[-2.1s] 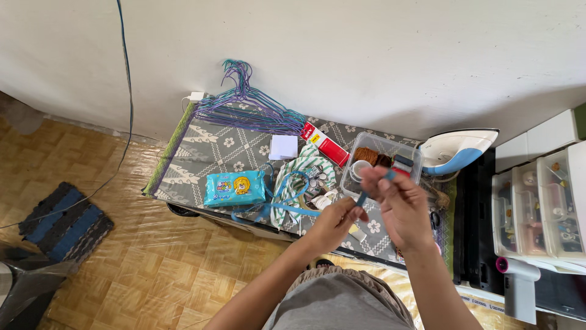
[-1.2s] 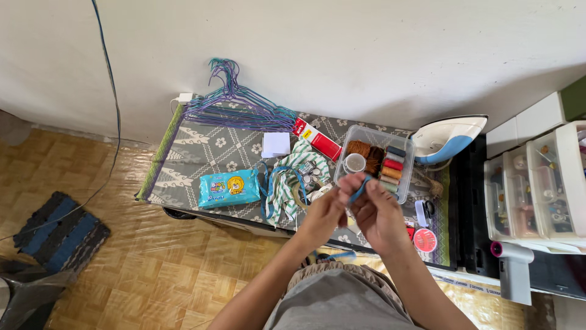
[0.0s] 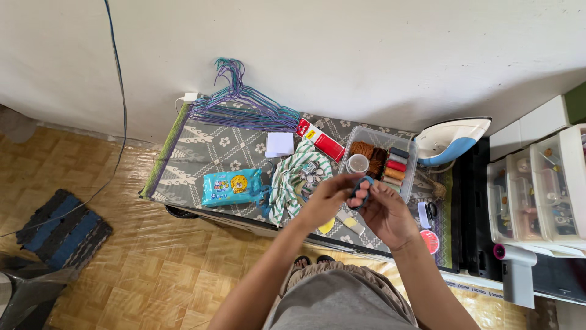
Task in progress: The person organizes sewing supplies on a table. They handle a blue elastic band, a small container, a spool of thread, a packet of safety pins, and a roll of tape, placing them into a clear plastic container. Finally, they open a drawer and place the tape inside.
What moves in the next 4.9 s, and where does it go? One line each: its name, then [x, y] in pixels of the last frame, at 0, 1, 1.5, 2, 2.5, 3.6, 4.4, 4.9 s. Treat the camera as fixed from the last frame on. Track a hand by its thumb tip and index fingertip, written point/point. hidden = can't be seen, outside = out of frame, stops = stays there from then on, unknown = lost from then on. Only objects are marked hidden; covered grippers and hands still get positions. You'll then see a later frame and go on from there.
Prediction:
blue elastic band: [363, 188] [358, 188] [318, 180] [362, 190] [321, 188] [309, 179] [362, 191] [329, 187]
left hand: [347, 187]/[358, 177] [344, 189]/[355, 191] [279, 156]/[294, 163] [347, 195]/[351, 201] [286, 156]/[288, 159] [193, 161]/[221, 130] [344, 213]/[355, 230] [244, 159]/[270, 150]
right hand: [378, 186]/[368, 186] [376, 181]/[364, 187] [347, 203]/[339, 211] [379, 179]/[366, 179] [342, 208]/[337, 212] [362, 198]/[354, 211] [376, 186]/[366, 180] [367, 188]/[365, 195]

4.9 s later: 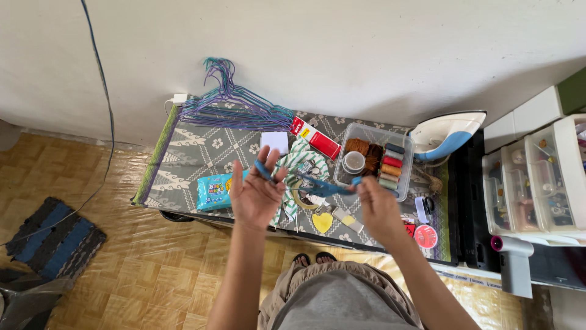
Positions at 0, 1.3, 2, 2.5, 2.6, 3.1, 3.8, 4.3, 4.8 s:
blue elastic band: [325, 187] [368, 191] [308, 164] [358, 199] [365, 194] [332, 202] [351, 212] [352, 207] [373, 193]
left hand: [237, 163]/[264, 152] [343, 210]/[349, 229] [221, 151]/[227, 129] [345, 199]/[350, 208] [349, 207]/[347, 219] [322, 172]/[311, 190] [344, 218]/[353, 198] [344, 212]/[348, 196] [351, 225]/[353, 225]
right hand: [363, 187]/[361, 193] [386, 186]/[372, 175] [372, 204]/[368, 217] [379, 188]/[368, 194] [386, 185]/[372, 183] [345, 216]/[340, 220] [363, 200]/[353, 210] [368, 197]/[357, 212] [394, 180]/[380, 178]

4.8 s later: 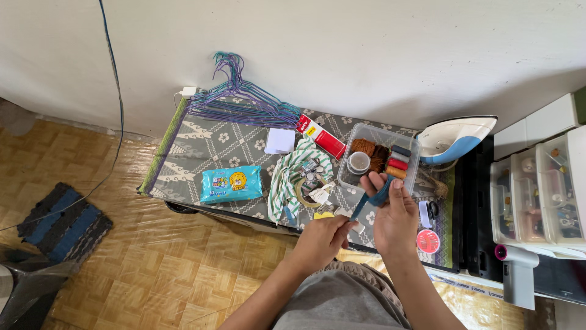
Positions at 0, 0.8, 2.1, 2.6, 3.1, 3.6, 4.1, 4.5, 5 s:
blue elastic band: [375, 196] [342, 212] [343, 205] [358, 194] [339, 207] [344, 209] [344, 206] [339, 208] [333, 215]
left hand: [352, 227]/[353, 227] [339, 209]/[347, 195] [336, 206]/[342, 197] [339, 224]/[344, 222] [324, 196]/[336, 201] [334, 214]/[337, 205] [336, 211]/[337, 201] [331, 202]/[332, 198] [335, 211]/[335, 205]
right hand: [397, 184]/[383, 181] [354, 206]/[340, 209] [356, 205]/[346, 212] [370, 188]/[361, 188] [348, 212]/[341, 210] [353, 207]/[346, 216] [358, 200]/[354, 208] [355, 204]/[346, 210] [344, 217]/[342, 202]

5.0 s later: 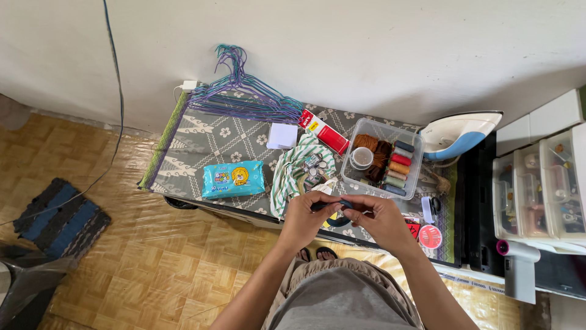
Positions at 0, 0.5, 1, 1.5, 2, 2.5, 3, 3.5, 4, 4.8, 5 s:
blue elastic band: [336, 210] [345, 210] [358, 204] [384, 199] [373, 173] [350, 182] [351, 185] [357, 185] [353, 182] stops
white elastic bundle: [322, 188] [322, 188] [322, 188] [322, 188] [322, 188] [322, 188] [322, 188] [322, 188] [330, 195] [368, 179] [368, 184]
left hand: [338, 206]/[338, 200] [335, 215]/[332, 201] [350, 199]/[352, 193] [377, 192]/[378, 189] [363, 168]/[361, 160] [325, 183]/[324, 180] [321, 191]/[318, 189] [326, 200]/[325, 195] [329, 205]/[330, 189] [366, 185]/[357, 169] [349, 187]/[342, 174]
right hand: [347, 212]/[344, 197] [356, 214]/[355, 203] [368, 212]/[370, 204] [383, 203]/[390, 183] [377, 181]/[373, 169] [358, 186]/[357, 179] [360, 182]/[356, 178] [376, 189]/[363, 186] [385, 185]/[372, 184] [382, 183]/[378, 168] [378, 183]/[380, 170]

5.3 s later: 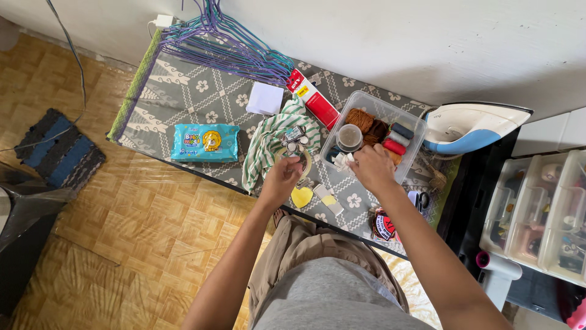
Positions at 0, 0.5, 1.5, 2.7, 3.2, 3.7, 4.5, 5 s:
small clear packet with yellow label: [328, 199] [331, 200] hidden [342, 160] stops
yellow heart-shaped chalk: [301, 196] hidden hidden [295, 193] [313, 193] [328, 151] [324, 139] [324, 139]
red and black embroidered patches: [384, 225] [384, 225] [384, 225] [384, 225] [384, 225] [384, 225] [384, 225] [392, 216]
round pink needle case: [403, 229] [403, 229] [403, 229] [403, 229] [403, 229] [403, 229] [403, 229] [413, 220]
left hand: [301, 171]/[298, 159] [319, 194]/[325, 184] [344, 155]/[344, 156] [286, 170]/[286, 166] [288, 153]/[289, 151] [283, 151]/[284, 148] [386, 195]/[388, 191] [383, 209]/[393, 193]
right hand: [349, 165]/[357, 161] [352, 163]/[349, 157] [382, 158]/[373, 154] [294, 201]/[307, 184] [318, 190]/[326, 191] [330, 142]/[336, 143] [426, 203]/[433, 199] [407, 224]/[426, 223]

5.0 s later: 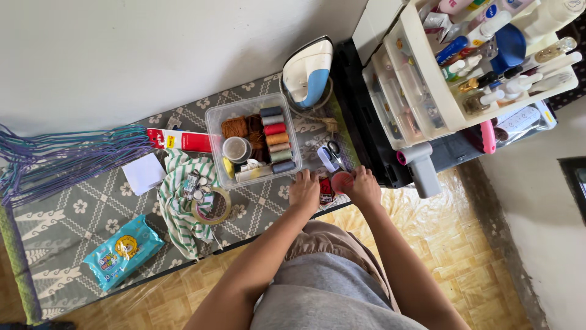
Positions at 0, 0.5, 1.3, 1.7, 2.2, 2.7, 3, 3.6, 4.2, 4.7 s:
red and black embroidered patches: [325, 191] [317, 194] [243, 198] [232, 189] [240, 138] [247, 132] [247, 134] [244, 143] [249, 149] [246, 148]
round pink needle case: [342, 182] [336, 192] [265, 183] [249, 184] [277, 162] [281, 167] [275, 161] [248, 130] [240, 134] [236, 134]
left hand: [314, 190]/[312, 172] [317, 199]/[314, 187] [241, 202]/[240, 189] [229, 192]/[226, 179] [233, 142]/[223, 124] [241, 132]/[240, 124] [239, 131]/[237, 123] [236, 142]/[237, 129] [237, 154]/[241, 148] [219, 151]/[221, 144]
right hand: [342, 186]/[355, 174] [342, 194]/[344, 185] [276, 177]/[274, 178] [263, 178]/[259, 177] [290, 159]/[286, 157] [294, 164]/[290, 165] [287, 159]/[284, 159] [259, 127]/[258, 123] [251, 131]/[252, 121] [248, 133]/[246, 127]

